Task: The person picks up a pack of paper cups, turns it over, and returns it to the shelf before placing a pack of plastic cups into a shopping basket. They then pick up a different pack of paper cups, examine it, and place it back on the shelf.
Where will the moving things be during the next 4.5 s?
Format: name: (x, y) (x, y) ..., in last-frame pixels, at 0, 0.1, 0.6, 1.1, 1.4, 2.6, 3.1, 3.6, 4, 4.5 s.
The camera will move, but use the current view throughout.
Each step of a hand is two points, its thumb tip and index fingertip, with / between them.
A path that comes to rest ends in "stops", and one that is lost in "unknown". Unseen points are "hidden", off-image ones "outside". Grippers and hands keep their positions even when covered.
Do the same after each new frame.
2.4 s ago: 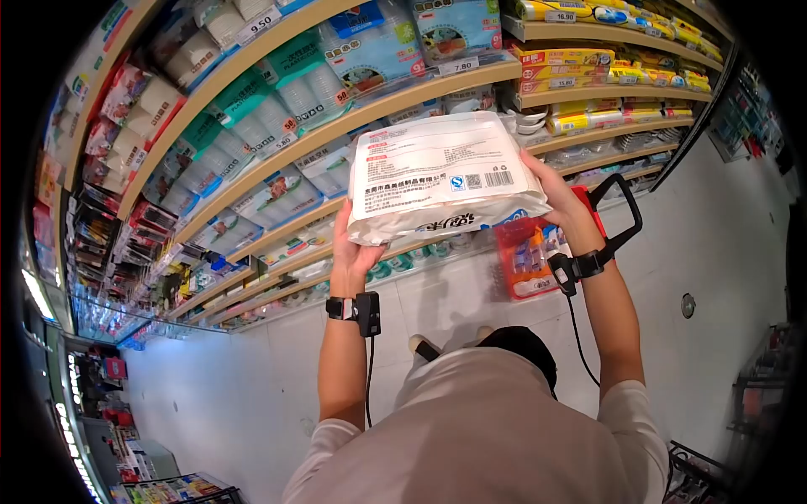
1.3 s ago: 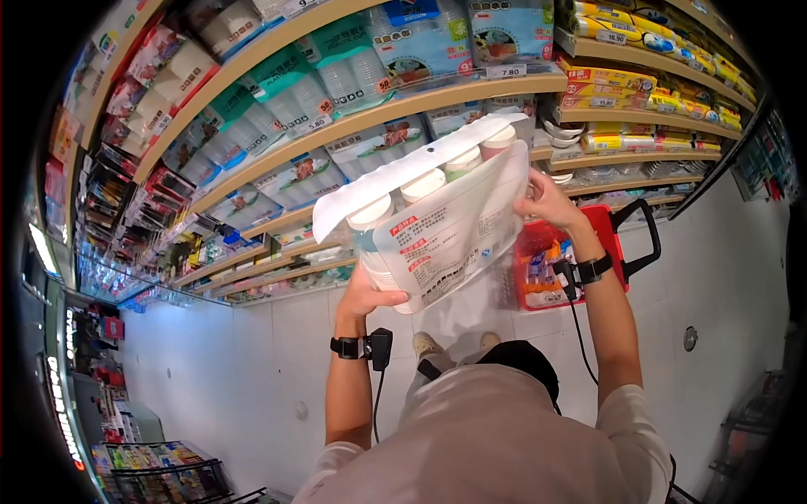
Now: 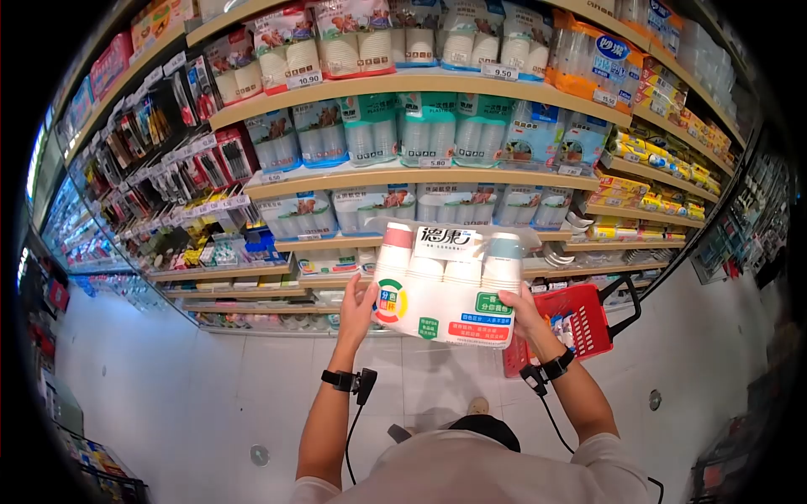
white pack of multicolored paper cups: (448, 283) (453, 284) (488, 187) (567, 57) (568, 39) (286, 17) (209, 61) (220, 54) (236, 46) (223, 56)
left hand: (374, 288)/(362, 276) (378, 287)/(385, 282) (407, 202)/(412, 190) (505, 51)/(497, 52) (500, 28)/(496, 29) (249, 58)/(250, 57) (185, 115)/(188, 111) (194, 103)/(198, 101) (201, 97)/(204, 94) (191, 114)/(198, 109)
right hand: (498, 295)/(497, 272) (509, 293)/(503, 273) (563, 192)/(552, 180) (621, 82)/(614, 76) (612, 68)/(610, 60) outside outside outside outside outside

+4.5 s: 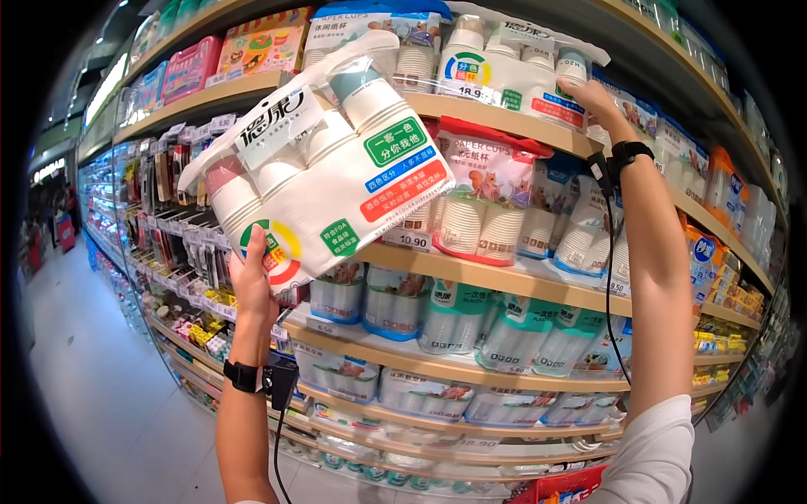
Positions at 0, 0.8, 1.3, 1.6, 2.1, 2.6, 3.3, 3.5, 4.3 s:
white pack of multicolored paper cups: (324, 160) (301, 161) (343, 138) (312, 158) (244, 151) (240, 159) (245, 139) (230, 121) (359, 25)
blue-trimmed pack of white paper cups: (381, 35) (381, 35) (381, 35) (381, 35) (381, 35) (382, 53) (370, 46) (384, 34) (588, 45)
left hand: (254, 228)/(266, 220) (246, 217)/(259, 213) (288, 211)/(311, 200) (283, 232)/(289, 219) (188, 209)/(196, 201) (171, 208)/(177, 200) (170, 187)/(182, 180) (166, 167)/(177, 161) (283, 25)/(287, 29)
right hand: (557, 79)/(576, 94) (543, 77)/(555, 65) (498, 105)/(478, 121) (502, 116)/(502, 103) (403, 33)/(413, 35) (396, 32)/(435, 36) (383, 7)/(401, 7) outside (628, 25)/(651, 51)

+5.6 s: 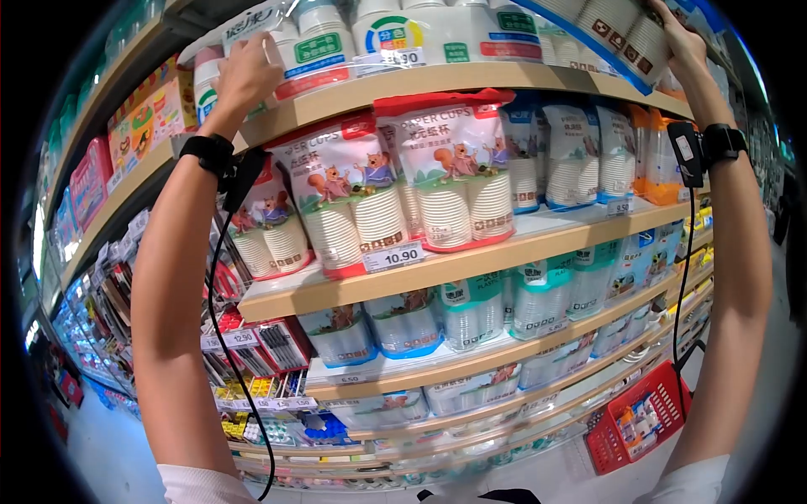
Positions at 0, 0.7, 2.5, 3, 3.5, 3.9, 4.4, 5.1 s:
white pack of multicolored paper cups: (275, 57) (288, 46) stops
blue-trimmed pack of white paper cups: (608, 30) (675, 77) hidden (647, 42) (615, 28) (624, 50) (648, 59) (656, 77)
left hand: (269, 65)/(266, 32) (575, 62)/(564, 35) unknown
right hand: (659, 2)/(663, 24) (720, 61)/(717, 73) unknown

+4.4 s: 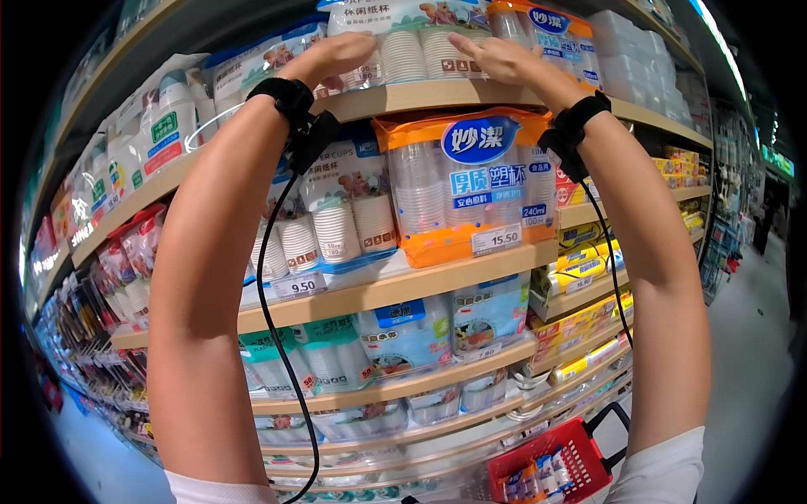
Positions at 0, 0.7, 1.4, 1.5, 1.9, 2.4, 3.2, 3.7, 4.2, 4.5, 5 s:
blue-trimmed pack of white paper cups: (410, 35) (423, 57) (340, 74) hidden hidden hidden hidden hidden hidden hidden hidden
orange pack of clear plastic cups: (521, 484) (521, 484) (521, 484) (521, 484) (521, 484) (521, 484) (521, 484) (521, 484) (521, 484) (520, 482) (533, 469)
left hand: (373, 44)/(368, 33) (396, 50)/(374, 36) (487, 457)/(489, 445) (476, 483)/(479, 472) outside outside outside (500, 492)/(500, 491) outside outside outside
right hand: (448, 41)/(471, 48) (534, 108)/(531, 113) (523, 503)/outside outside outside outside outside (555, 491)/(553, 493) (531, 492)/(541, 486) (523, 490)/(536, 486) (525, 479)/(537, 480)

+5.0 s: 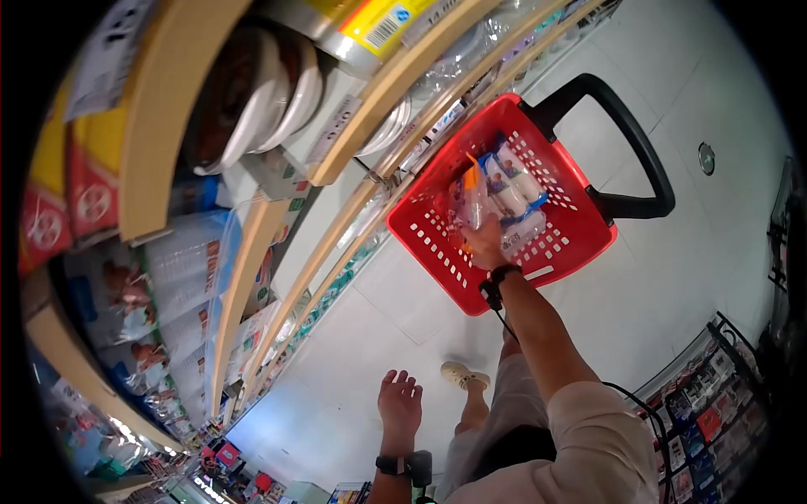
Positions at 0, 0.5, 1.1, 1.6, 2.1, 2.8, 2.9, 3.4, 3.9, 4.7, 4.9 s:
orange pack of clear plastic cups: (472, 198) (490, 284) (357, 449) (293, 480) outside outside outside hidden hidden outside outside
left hand: (403, 385)/(393, 374) (313, 439)/(304, 432) (296, 456)/(302, 440) (284, 503)/(285, 488) outside outside unknown
right hand: (463, 229)/(486, 218) (493, 319)/(501, 298) outside/(404, 485) outside unknown

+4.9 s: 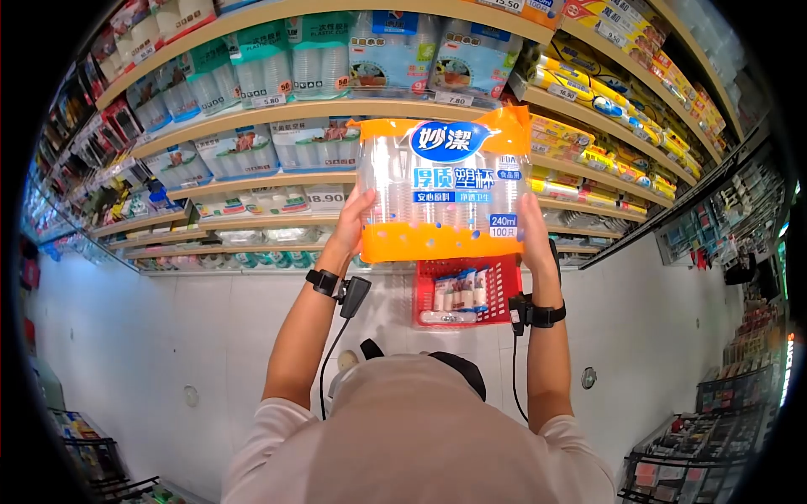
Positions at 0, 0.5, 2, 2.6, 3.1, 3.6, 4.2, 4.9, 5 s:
orange pack of clear plastic cups: (444, 188) (468, 200) (527, 209) (533, 206) (545, 206) (543, 205) (519, 194) (527, 171) (531, 167)
left hand: (371, 191)/(381, 172) (387, 179)/(418, 181) (517, 226)/(507, 206) (482, 207)/(475, 192) (507, 214)/(500, 195) (494, 212)/(485, 185) (516, 209)/(508, 198) (471, 182)/(477, 184) (481, 185)/(480, 180)
right hand: (524, 197)/(514, 188) (553, 219)/(528, 210) (533, 255)/(553, 214) (564, 253)/(561, 227) (583, 234)/(571, 220) (583, 234)/(571, 218) (522, 246)/(526, 202) (567, 204)/(560, 189) (569, 205)/(564, 190)

